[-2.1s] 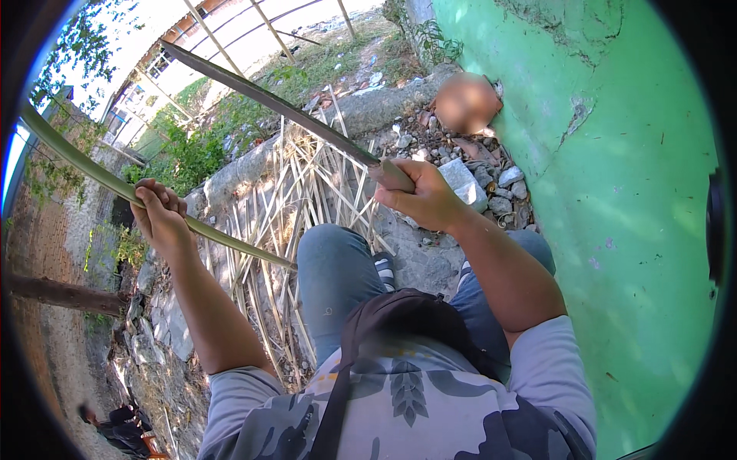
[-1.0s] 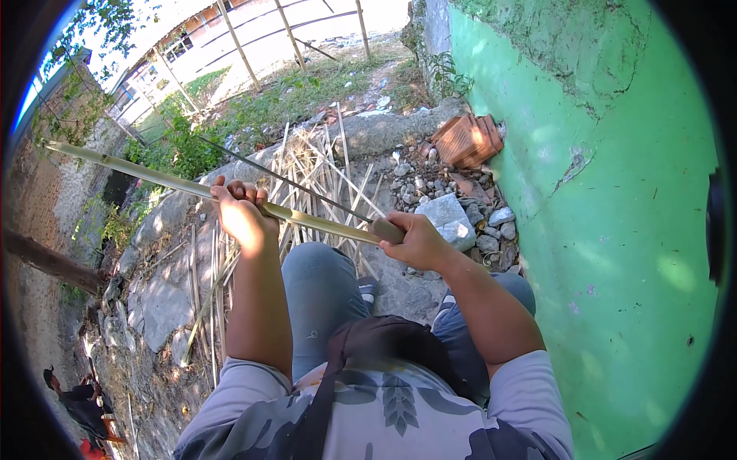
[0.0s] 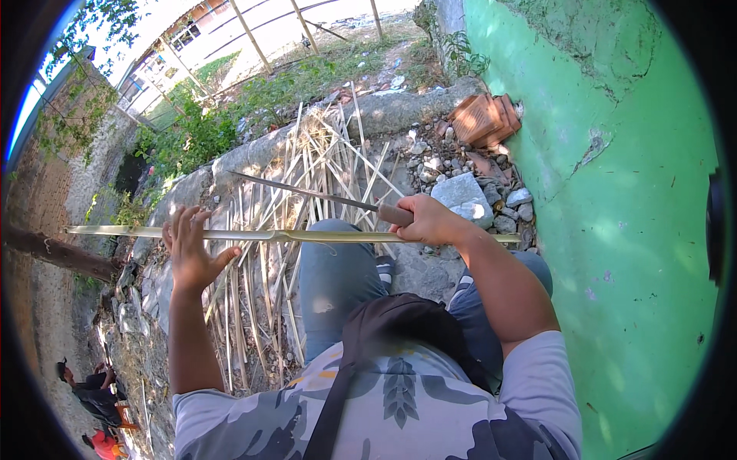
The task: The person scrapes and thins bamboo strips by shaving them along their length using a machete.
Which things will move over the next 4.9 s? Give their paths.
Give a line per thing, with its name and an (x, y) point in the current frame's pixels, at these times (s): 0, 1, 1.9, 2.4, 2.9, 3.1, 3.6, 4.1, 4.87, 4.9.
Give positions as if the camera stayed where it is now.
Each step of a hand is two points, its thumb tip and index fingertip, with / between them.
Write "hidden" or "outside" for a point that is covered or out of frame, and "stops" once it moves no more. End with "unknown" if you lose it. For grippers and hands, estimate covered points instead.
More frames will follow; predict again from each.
machete with wooden handle: (322, 195) (364, 142) (348, 171) (343, 161) (345, 179) (363, 144) (355, 154) (354, 160) (405, 125) (397, 129)
long green bamboo strip: (294, 236) (369, 151) (347, 175) (349, 180) (350, 192) (363, 180) (361, 181) (359, 179) (381, 193) (380, 194)
left hand: (233, 245)/(202, 214) (313, 278)/(303, 289) (318, 252)/(317, 264) (321, 255)/(317, 267) (322, 257)/(318, 269) (325, 256)/(321, 267) (322, 259)/(319, 269) (316, 261)/(314, 273) (306, 309)/(306, 324) (306, 311)/(305, 325)
right hand: (398, 233)/(396, 225) (436, 181)/(450, 172) (399, 207)/(416, 192) (395, 198)/(415, 192) (406, 199)/(426, 191) (413, 189)/(431, 186) (412, 191)/(435, 184) (415, 189)/(440, 179) (436, 179)/(457, 182) (437, 179)/(458, 183)

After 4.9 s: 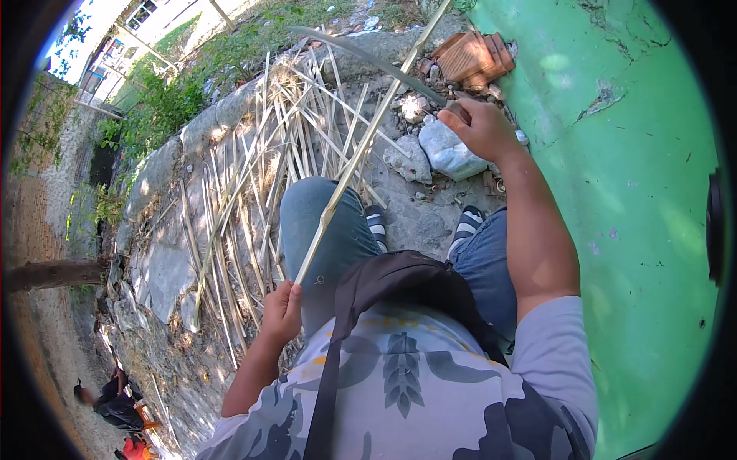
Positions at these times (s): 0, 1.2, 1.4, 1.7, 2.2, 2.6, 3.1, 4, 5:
machete with wooden handle: (382, 66) (338, 142) (391, 66) (328, 177) (350, 105) (408, 59) (387, 82) (409, 76) (495, 19)
long green bamboo strip: (365, 140) (358, 157) (367, 147) (364, 143) (362, 136) (371, 140) (372, 146) (380, 154) (345, 111)
right hand: (434, 121)/(457, 125) (405, 157)/(427, 144) (426, 116)/(447, 126) (397, 173)/(420, 154) (415, 137)/(437, 134) (445, 110)/(460, 116) (434, 122)/(460, 130) (444, 112)/(462, 120) (500, 76)/(492, 93)

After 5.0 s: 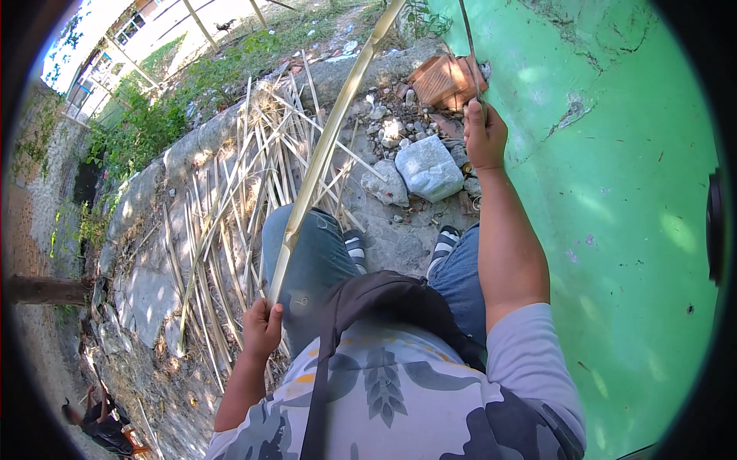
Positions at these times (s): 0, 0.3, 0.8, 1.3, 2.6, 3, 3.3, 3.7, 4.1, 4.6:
machete with wooden handle: (471, 46) (490, 36) (487, 14) (298, 51) (301, 190) (299, 191) (304, 187) (292, 207) (293, 206) (284, 233)
long green bamboo strip: (327, 138) (291, 131) (333, 106) (338, 116) (332, 165) (333, 157) (339, 159) (329, 164) (325, 169) (326, 172)
left hand: (282, 303)/(276, 313) (284, 302)/(284, 303) (308, 284)/(301, 283) (315, 265)/(305, 274) (301, 256)/(300, 272) stops
right hand: (475, 101)/(468, 118) (486, 101)/(477, 119) (487, 97)/(474, 116) (397, 139)/(421, 128) (372, 196)/(378, 187) (373, 198)/(379, 190) (377, 197)/(380, 188) (365, 211)/(367, 201) (365, 210)/(366, 201) (356, 216)/(356, 208)

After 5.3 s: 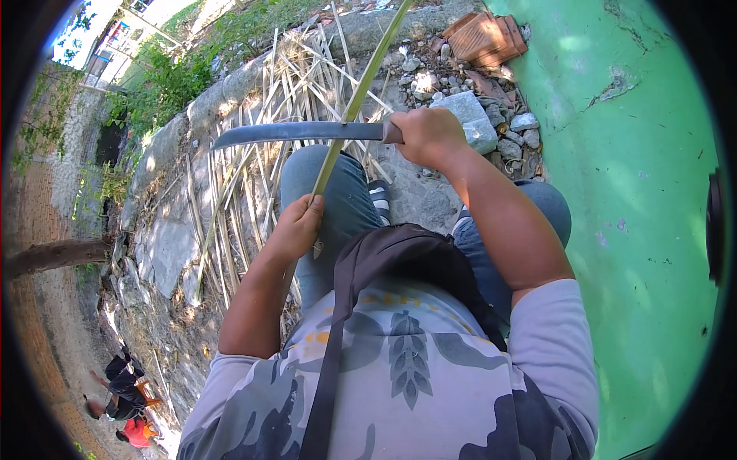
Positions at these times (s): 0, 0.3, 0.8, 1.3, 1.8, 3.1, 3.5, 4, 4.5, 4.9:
machete with wooden handle: (320, 130) (312, 160) (304, 174) (313, 135) (309, 154) (340, 106) (351, 72) (345, 78) (328, 110) (331, 117)
long green bamboo strip: (351, 110) (347, 111) (343, 111) (347, 108) (348, 110) (364, 123) (365, 115) (362, 111) (362, 104) (371, 103)
right hand: (399, 140)/(400, 133) (391, 147)/(391, 142) (385, 155)/(386, 147) (404, 140)/(405, 128) (398, 146)/(397, 136) (422, 128)/(426, 118) (423, 116)/(429, 110) (424, 114)/(427, 108) (414, 128)/(418, 123) (413, 127)/(423, 122)

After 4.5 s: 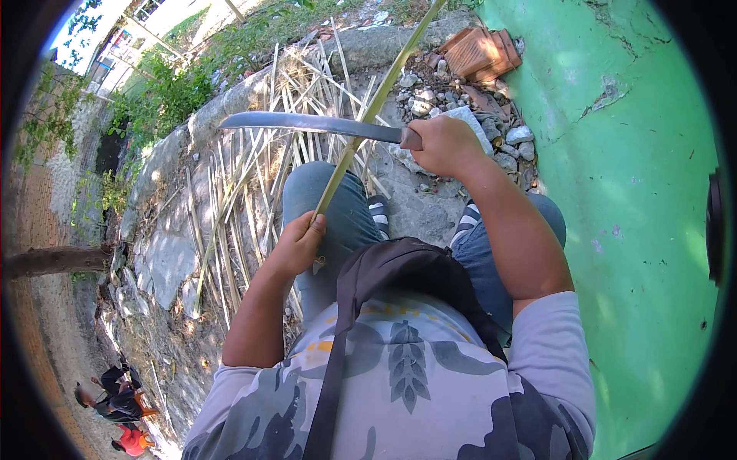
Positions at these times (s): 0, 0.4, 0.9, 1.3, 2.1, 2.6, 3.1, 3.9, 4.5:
machete with wooden handle: (334, 125) (337, 133) (368, 82) (355, 101) (345, 111) (374, 97) (381, 85) (362, 122) (413, 71)
long green bamboo strip: (367, 121) (376, 120) (380, 119) (377, 123) (385, 106) (394, 117) (386, 116) (388, 119) (394, 123)
left hand: (323, 215)/(324, 234) (327, 214)/(326, 230) (329, 216)/(327, 232) (327, 216)/(327, 233) (335, 216)/(333, 230) (345, 230)/(323, 240) (341, 230)/(326, 235) (341, 238)/(321, 236) (344, 239)/(321, 237)
right hand: (416, 145)/(420, 140) (415, 144)/(425, 139) (433, 132)/(435, 129) (430, 132)/(438, 127) (422, 139)/(434, 132) (443, 133)/(449, 130) (448, 131)/(454, 127) (439, 147)/(442, 140) (462, 124)/(464, 118)

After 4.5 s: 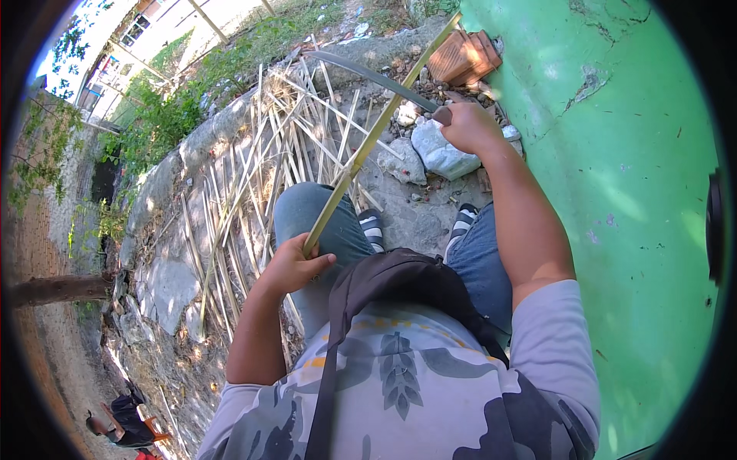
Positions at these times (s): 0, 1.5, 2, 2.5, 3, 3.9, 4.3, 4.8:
machete with wooden handle: (386, 83) (490, 28) (491, 31) (505, 34) (474, 31) (335, 105) (333, 135) (338, 123)
long green bamboo strip: (372, 138) (378, 105) (393, 114) (397, 111) (381, 105) (348, 113) (364, 128) (362, 138)
left hand: (334, 257)/(312, 257) (304, 246)/(293, 260) (308, 255)/(294, 261) (310, 258)/(289, 240) (333, 205)/(329, 204) (326, 196)/(335, 206) (332, 206)/(339, 210) (332, 195)/(338, 212)
right hand: (440, 130)/(441, 124) (452, 84)/(446, 79) (451, 90)/(434, 71) (454, 91)/(434, 70) (440, 100)/(432, 89) (415, 142)/(428, 131) (413, 159)/(424, 146) (417, 149)/(429, 135)

